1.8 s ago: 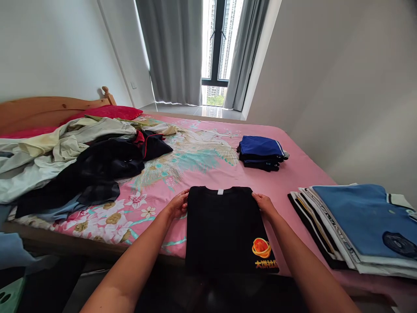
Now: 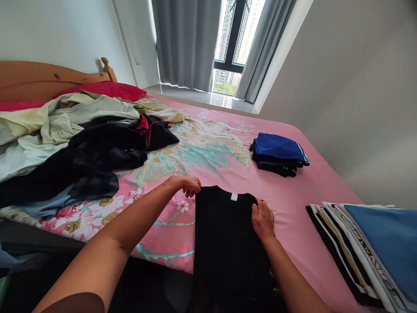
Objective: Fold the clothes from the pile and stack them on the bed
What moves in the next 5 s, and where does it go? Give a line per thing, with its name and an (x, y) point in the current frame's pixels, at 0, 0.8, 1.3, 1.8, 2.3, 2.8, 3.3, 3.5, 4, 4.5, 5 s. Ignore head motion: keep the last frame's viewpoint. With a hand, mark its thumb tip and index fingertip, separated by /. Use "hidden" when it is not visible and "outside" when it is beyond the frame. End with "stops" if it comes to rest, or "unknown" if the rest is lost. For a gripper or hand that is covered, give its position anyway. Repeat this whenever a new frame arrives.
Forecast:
black T-shirt with orange logo: (231, 242) (231, 243) (231, 242) (232, 237) (232, 237) (232, 237) (233, 234) (233, 233) (232, 230) (233, 234) (235, 240)
left hand: (196, 194)/(196, 195) (207, 196)/(204, 196) (200, 197)/(196, 194) (190, 198)/(195, 192) (206, 209)/(194, 195) (197, 207)/(191, 196) (204, 271)/(197, 262) (212, 278)/(206, 280) (210, 284)/(203, 274) (208, 285)/(203, 275) (204, 275)/(207, 267)
right hand: (255, 205)/(256, 199) (255, 205)/(256, 198) (254, 205)/(256, 198) (253, 205)/(257, 198) (264, 210)/(265, 203) (286, 216)/(283, 208) (283, 268)/(283, 262) (281, 267)/(280, 269) (286, 280)/(284, 278) (289, 305)/(289, 303) (295, 298)/(282, 287)

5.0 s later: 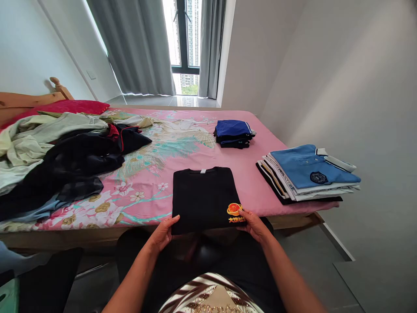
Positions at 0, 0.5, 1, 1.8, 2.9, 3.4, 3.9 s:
black T-shirt with orange logo: (207, 198) (205, 200) (197, 161) (196, 165) (198, 175) (201, 179) (201, 180)
left hand: (181, 215)/(184, 214) (180, 187)/(182, 189) (175, 151)/(175, 153) (176, 176)/(172, 182) (169, 156)/(172, 161) (172, 154)/(175, 155) (174, 153)/(177, 155)
right hand: (238, 210)/(235, 210) (227, 181)/(223, 183) (218, 147)/(218, 147) (219, 171)/(220, 176) (215, 152)/(215, 158) unknown

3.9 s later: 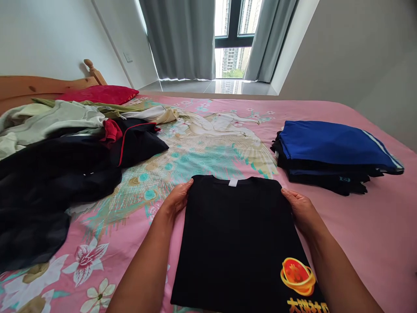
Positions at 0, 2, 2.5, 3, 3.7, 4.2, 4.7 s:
left hand: (196, 180)/(200, 185) (191, 176)/(190, 186) (192, 175)/(194, 177) (194, 184)/(194, 177) (196, 181)/(194, 175) (208, 187)/(207, 176) (211, 192)/(205, 175)
right hand: (280, 191)/(276, 195) (275, 183)/(276, 187) (273, 183)/(273, 183) (278, 181)/(275, 188) (278, 184)/(273, 189) (272, 188)/(269, 177) (261, 194)/(268, 179)

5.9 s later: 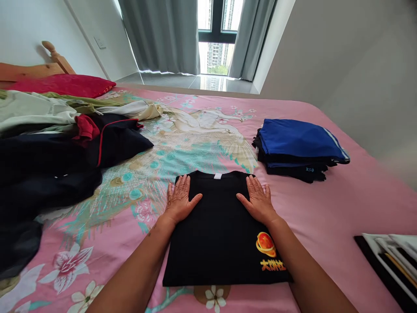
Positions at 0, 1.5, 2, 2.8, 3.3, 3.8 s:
black T-shirt with orange logo: (222, 224) (222, 224) (222, 224) (222, 224) (222, 224) (217, 244)
left hand: (199, 194)/(190, 177) (175, 295)/(186, 261) (166, 296)/(174, 262) outside outside outside
right hand: (239, 193)/(247, 178) (282, 291)/(271, 254) (290, 292)/(277, 258) outside outside outside

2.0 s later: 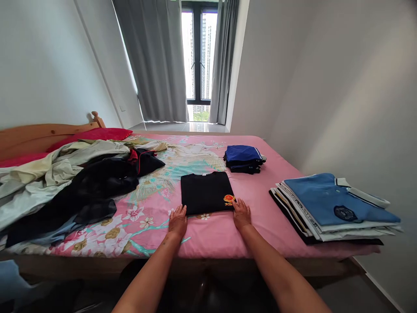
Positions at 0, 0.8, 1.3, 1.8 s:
black T-shirt with orange logo: (207, 193) (207, 193) (207, 193) (207, 210)
left hand: (184, 216)/(186, 206) (179, 253)/(178, 247) (193, 240)/(195, 241) (176, 223)/(178, 223)
right hand: (237, 210)/(232, 201) (246, 242)/(241, 228) (250, 237)/(247, 232) (237, 225)/(237, 225)

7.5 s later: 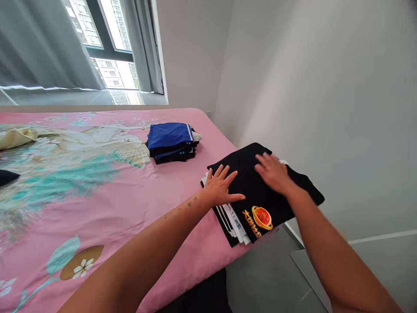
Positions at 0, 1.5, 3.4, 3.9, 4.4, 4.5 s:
left hand: (243, 199)/(235, 172) outside outside outside unknown

